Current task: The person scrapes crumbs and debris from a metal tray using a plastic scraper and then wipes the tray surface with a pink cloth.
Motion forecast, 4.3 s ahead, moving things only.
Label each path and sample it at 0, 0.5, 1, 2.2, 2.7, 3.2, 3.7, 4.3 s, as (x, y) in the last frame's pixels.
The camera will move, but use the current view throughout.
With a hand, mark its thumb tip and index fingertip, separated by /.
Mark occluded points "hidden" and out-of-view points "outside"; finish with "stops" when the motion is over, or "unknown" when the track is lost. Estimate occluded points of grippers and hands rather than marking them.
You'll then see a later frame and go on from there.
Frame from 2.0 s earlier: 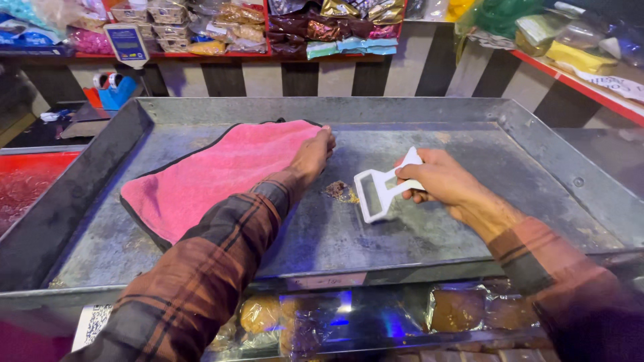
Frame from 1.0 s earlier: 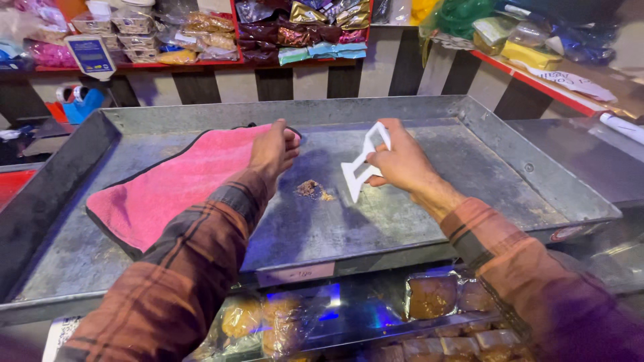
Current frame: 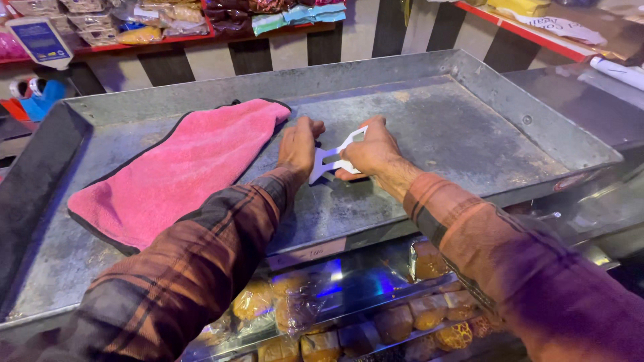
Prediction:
white plastic scraper: (336, 157) (336, 155) (328, 151) (248, 128) (331, 113) (313, 144) (320, 153) (317, 147)
left hand: (314, 119)/(327, 126) (307, 116)/(319, 125) (293, 108)/(309, 114) (200, 117)/(214, 128) (249, 93)/(271, 110) (293, 113)/(293, 123) (303, 110)/(312, 120) (282, 95)/(297, 107)
right hand: (343, 154)/(362, 133) (337, 154)/(356, 139) (336, 143)/(354, 128) (249, 119)/(252, 94) (329, 106)/(340, 81) (314, 139)/(319, 118) (328, 145)/(350, 129) (321, 137)/(337, 131)

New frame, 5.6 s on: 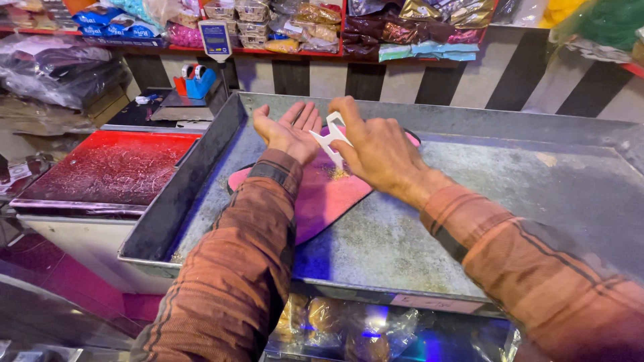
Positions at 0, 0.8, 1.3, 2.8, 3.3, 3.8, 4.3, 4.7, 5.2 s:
white plastic scraper: (332, 140) (360, 119) (381, 122) (436, 187) (436, 188) (430, 172) (480, 200) (433, 184) (437, 193)
left hand: (265, 103)/(301, 104) (333, 107)/(342, 109) (331, 121)/(327, 99) (375, 177)/(380, 174) (385, 178)/(397, 175) (386, 182)/(399, 180) (387, 187)/(399, 183) (380, 177)/(391, 171) (379, 176)/(389, 170)
right hand: (335, 145)/(330, 110) (364, 113)/(384, 89) (384, 119)/(402, 91) (442, 177)/(453, 158) (444, 178)/(450, 158) (441, 160)/(443, 136) (490, 194)/(504, 177) (442, 176)/(455, 153) (449, 186)/(452, 160)

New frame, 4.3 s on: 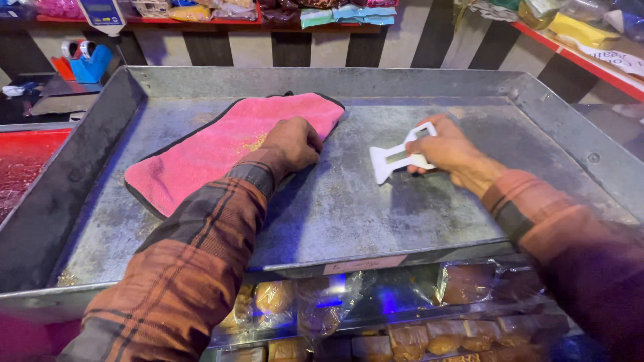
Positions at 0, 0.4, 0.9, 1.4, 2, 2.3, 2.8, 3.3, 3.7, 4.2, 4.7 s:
white plastic scraper: (401, 155) (355, 144) (358, 152) (361, 141) (366, 153) (357, 156) (361, 152) (297, 112) (257, 110) (290, 77) (314, 122)
left hand: (314, 154)/(325, 149) (305, 144)/(315, 137) (303, 144)/(313, 137) (305, 140)/(316, 139) (348, 96)/(344, 116) (351, 93)/(346, 115) (348, 93)/(346, 113) (220, 36)/(248, 73) (181, 47)/(224, 78) (262, 101)/(263, 101) (226, 90)/(237, 107)
right hand: (408, 148)/(419, 130) (361, 135)/(371, 111) (367, 144)/(368, 117) (364, 131)/(358, 103) (380, 148)/(396, 131) (370, 150)/(389, 137) (368, 144)/(382, 137) (301, 99)/(314, 80) (263, 100)/(268, 70) (297, 67)/(312, 44) (314, 120)/(324, 103)

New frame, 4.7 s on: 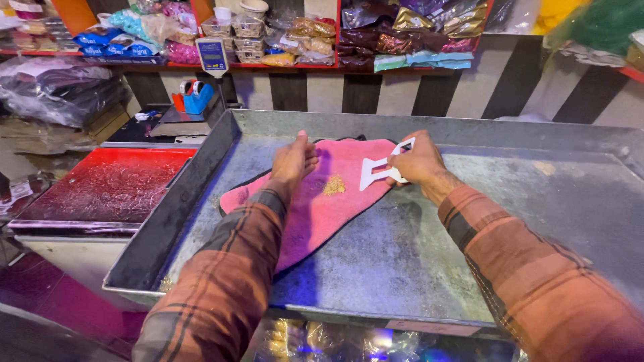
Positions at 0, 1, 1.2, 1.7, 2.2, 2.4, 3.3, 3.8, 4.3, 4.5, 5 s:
white plastic scraper: (385, 167) (358, 188) (371, 177) (407, 150) (385, 115) (383, 126) (282, 172) (309, 156) (377, 200) (392, 235) (356, 180)
pink cloth with dark edging: (314, 197) (314, 197) (314, 197) (314, 197) (314, 204) (312, 205) (333, 180) (348, 180) (310, 230) (316, 242) (328, 207)
small pile of crumbs: (334, 185) (334, 185) (334, 185) (334, 185) (334, 185) (334, 185) hidden hidden hidden (342, 218) hidden
left hand: (308, 133)/(315, 147) (316, 163)/(314, 160) (300, 136)/(309, 134) (285, 181)/(270, 169) (247, 195)/(241, 175) (245, 204)/(236, 184) (253, 152)/(254, 144) (294, 159)/(290, 151) (288, 227)/(286, 217) (296, 261)/(295, 251) (315, 189)/(311, 165)
right hand: (386, 165)/(397, 150) (396, 195)/(362, 183) (385, 182)/(373, 163) (406, 141)/(414, 132) (389, 129)/(376, 113) (391, 143)/(380, 133) (249, 241)/(284, 185) (296, 185)/(314, 159) (368, 238)/(357, 197) (393, 276)/(367, 231) (378, 203)/(354, 180)

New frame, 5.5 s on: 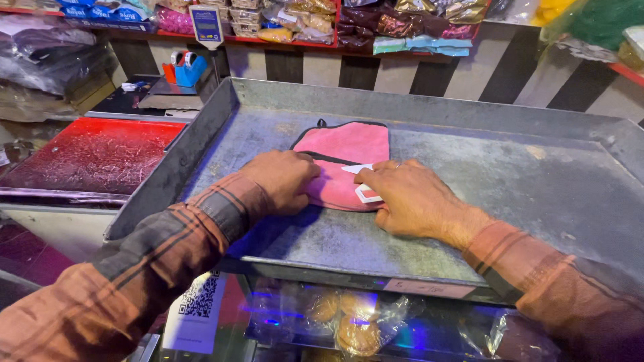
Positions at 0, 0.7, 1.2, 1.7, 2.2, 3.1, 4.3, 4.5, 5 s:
white plastic scraper: (364, 184) (398, 134) (372, 110) (402, 140) (340, 189) (360, 185) outside outside outside
pink cloth with dark edging: (339, 169) (346, 181) (343, 179) (349, 192) (325, 194) (347, 197) outside outside outside
left hand: (305, 199)/(312, 183) (339, 160)/(334, 121) (341, 163)/(340, 135) (323, 224)/(350, 196) (318, 206)/(322, 195) (338, 210)/(312, 188) outside outside outside
right hand: (383, 213)/(366, 187) (402, 150)/(390, 139) (369, 140)/(371, 111) (396, 163)/(392, 136) (341, 212)/(344, 190) (364, 196)/(391, 182) outside outside outside

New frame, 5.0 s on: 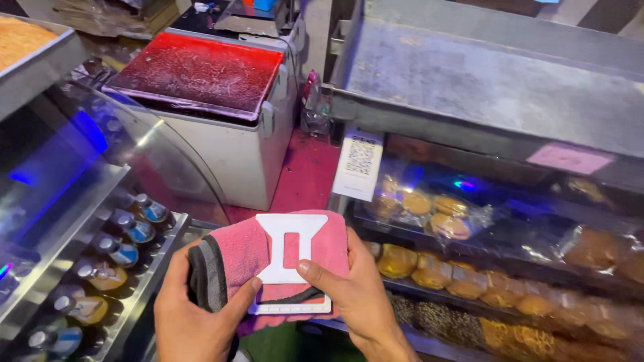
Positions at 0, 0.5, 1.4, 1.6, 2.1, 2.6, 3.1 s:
white plastic scraper: (291, 259) (218, 179) (252, 85) (251, 81) (249, 82) (244, 77) (244, 76)
pink cloth with dark edging: (270, 267) (212, 187) (250, 86) (248, 86) (246, 85) stops
left hand: (255, 284)/(212, 246) (195, 198)/(177, 164) (236, 82)/(227, 74) (233, 81)/(226, 74) (231, 81)/(220, 61) (236, 111)/(228, 98) (236, 113)/(229, 102)
right hand: (299, 265)/(311, 230) (226, 180)/(248, 158) (251, 89)/(265, 88) (253, 85)/(267, 83) (254, 83)/(263, 77) (242, 91)/(242, 82) (242, 95)/(240, 91)

